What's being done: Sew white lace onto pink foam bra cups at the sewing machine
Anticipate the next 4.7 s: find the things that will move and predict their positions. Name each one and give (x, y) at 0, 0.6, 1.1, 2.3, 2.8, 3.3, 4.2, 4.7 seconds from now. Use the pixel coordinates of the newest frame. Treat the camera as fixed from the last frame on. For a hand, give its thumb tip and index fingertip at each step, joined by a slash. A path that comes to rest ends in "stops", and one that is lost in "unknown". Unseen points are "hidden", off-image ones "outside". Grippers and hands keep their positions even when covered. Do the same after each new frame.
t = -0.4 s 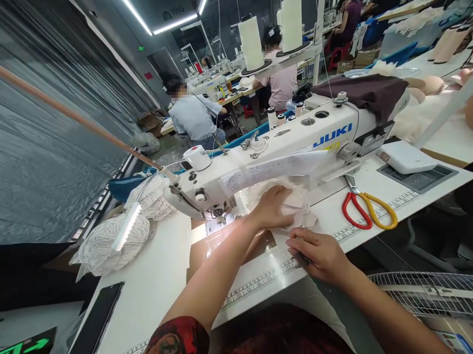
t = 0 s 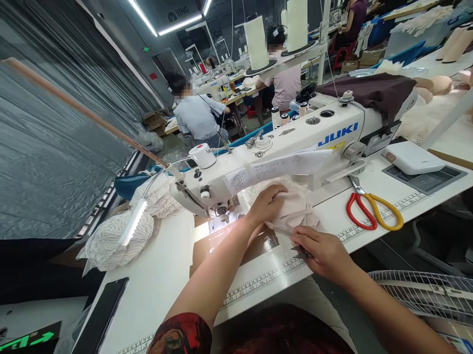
black thread snips: (303, 252) (302, 256) (296, 245) (284, 242) stops
pink cup with lace and mesh: hidden hidden (292, 208) (218, 315) (211, 335) outside (212, 319) (207, 290)
pink cup with lace and mesh: hidden hidden hidden (187, 303) (148, 288) stops
left hand: (280, 199)/(288, 192) (287, 221)/(294, 192) (273, 199)/(283, 192) (166, 274)/(164, 292) (210, 253)/(211, 236) outside/(215, 322) (193, 335)/(212, 301) (183, 289)/(198, 284)
right hand: (309, 247)/(291, 240) (304, 247)/(290, 242) (299, 240)/(283, 227) (214, 295)/(219, 279) unknown

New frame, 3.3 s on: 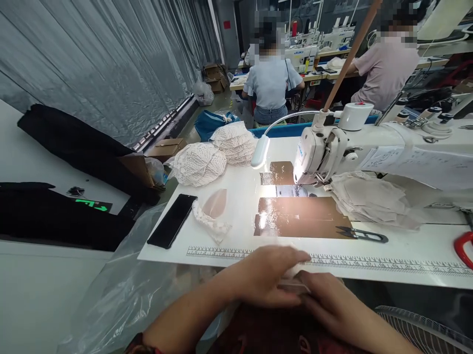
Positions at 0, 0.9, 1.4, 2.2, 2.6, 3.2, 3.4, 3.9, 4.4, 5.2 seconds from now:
pink cup with lace and mesh: (294, 282) (305, 247) (295, 225) (291, 232) (284, 236) (289, 240) (290, 240) (297, 230) (278, 191) (288, 193)
left hand: (299, 302)/(313, 262) (293, 262)/(301, 246) (273, 223)/(279, 226) (279, 260)/(279, 224) (291, 253)/(289, 237) (292, 229)/(288, 243) (293, 227)/(282, 243) (300, 225)/(292, 231) (285, 197)/(284, 203) (294, 199)/(298, 196)
right hand: (300, 286)/(296, 295) (305, 256)/(305, 249) (314, 228)/(304, 235) (300, 242)/(301, 243) (293, 237)/(300, 248) (294, 233)/(299, 241) (295, 231)/(297, 234) (297, 222)/(301, 232) (317, 203)/(310, 205) (311, 207)/(298, 205)

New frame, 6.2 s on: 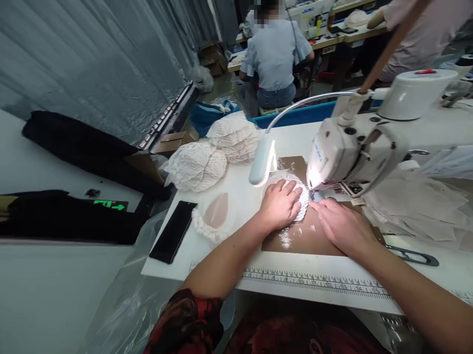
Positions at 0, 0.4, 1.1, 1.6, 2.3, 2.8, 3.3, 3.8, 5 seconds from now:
pink cup with lace and mesh: (290, 195) (237, 204) stops
pink cup with lace and mesh: (214, 216) (203, 219) (312, 257) (352, 240) (326, 295) (302, 274) (313, 284) stops
left hand: (302, 203)/(302, 189) (238, 219)/(231, 203) (292, 265)/(289, 233) (295, 284)/(296, 227) (298, 292)/(291, 230) (275, 249)/(290, 255) (303, 285)/(304, 287) (321, 300)/(315, 279) (335, 262)/(325, 270)
right hand: (326, 214)/(311, 204) (323, 215)/(313, 207) (306, 265)/(296, 249) (354, 291)/(346, 281) (314, 282)/(305, 269) (334, 265)/(312, 264) (326, 278)/(336, 280) (319, 275)/(322, 287) (329, 258)/(334, 266)

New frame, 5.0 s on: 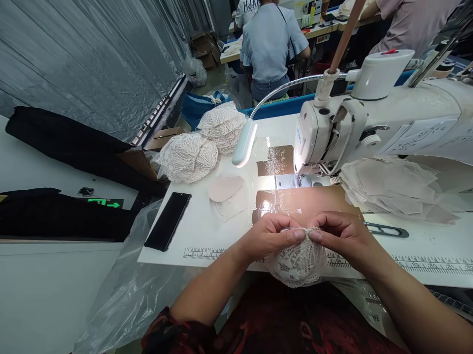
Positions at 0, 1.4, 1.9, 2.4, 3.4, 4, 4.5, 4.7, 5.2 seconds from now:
pink cup with lace and mesh: (297, 259) (283, 190) (280, 187) (281, 190) (288, 219) (291, 216) (285, 200) stops
left hand: (309, 234)/(303, 244) (297, 194)/(299, 191) (292, 191)/(298, 183) (284, 200)/(296, 195) (279, 181)/(281, 181) (294, 205)/(298, 190) (284, 196)/(295, 189) (291, 200)/(288, 203) (288, 202)/(292, 202)
right hand: (305, 232)/(311, 240) (317, 200)/(300, 195) (318, 200)/(299, 194) (315, 199)/(298, 194) (313, 206)/(303, 207) (317, 201)/(303, 197) (317, 200)/(304, 198) (320, 199)/(309, 199) (317, 211)/(305, 213)

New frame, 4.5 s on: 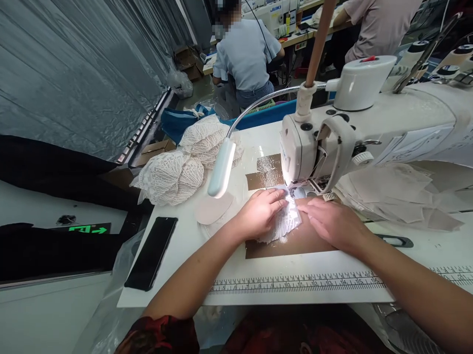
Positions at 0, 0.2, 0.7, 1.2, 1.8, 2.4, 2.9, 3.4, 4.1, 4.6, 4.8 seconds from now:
pink cup with lace and mesh: (279, 216) (281, 217) (281, 219) (279, 214) (278, 213) (280, 216) (282, 215) (276, 206) (268, 195) (272, 196) (277, 219)
left hand: (278, 214)/(289, 204) (286, 217)/(283, 219) (282, 219)/(287, 219) (289, 227)/(299, 223) (285, 225)/(299, 224) (283, 226)/(294, 213) (282, 224)/(293, 211) (281, 213)/(291, 201) (278, 204)/(290, 197) (278, 203)/(282, 194) (285, 213)/(279, 211)
right hand: (313, 214)/(299, 211) (317, 212)/(305, 212) (315, 226)/(302, 229) (319, 227)/(306, 232) (315, 223)/(306, 229) (316, 226)/(303, 229) (318, 226)/(307, 232) (310, 216)/(304, 219) (313, 210)/(295, 201) (313, 209)/(296, 203) (310, 212)/(296, 211)

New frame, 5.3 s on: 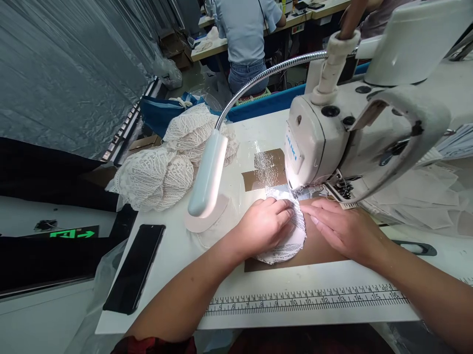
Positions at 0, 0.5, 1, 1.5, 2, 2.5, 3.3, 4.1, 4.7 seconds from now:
pink cup with lace and mesh: (282, 227) (279, 221) (278, 217) (278, 218) (279, 214) (275, 203) (269, 198) stops
left hand: (293, 223)/(294, 213) (291, 220)/(292, 206) (291, 221)/(290, 215) (291, 224)/(297, 212) (291, 218)/(296, 205) (288, 215)/(295, 203) (290, 225)/(296, 214) (288, 224)/(298, 212) (293, 226)/(297, 212)
right hand: (319, 217)/(301, 212) (317, 215)/(299, 208) (314, 234)/(300, 234) (315, 220)/(299, 216) (317, 214)/(299, 207) (316, 216)/(299, 209) (314, 215)/(295, 209) (318, 219)/(297, 217) (318, 214)/(299, 209)

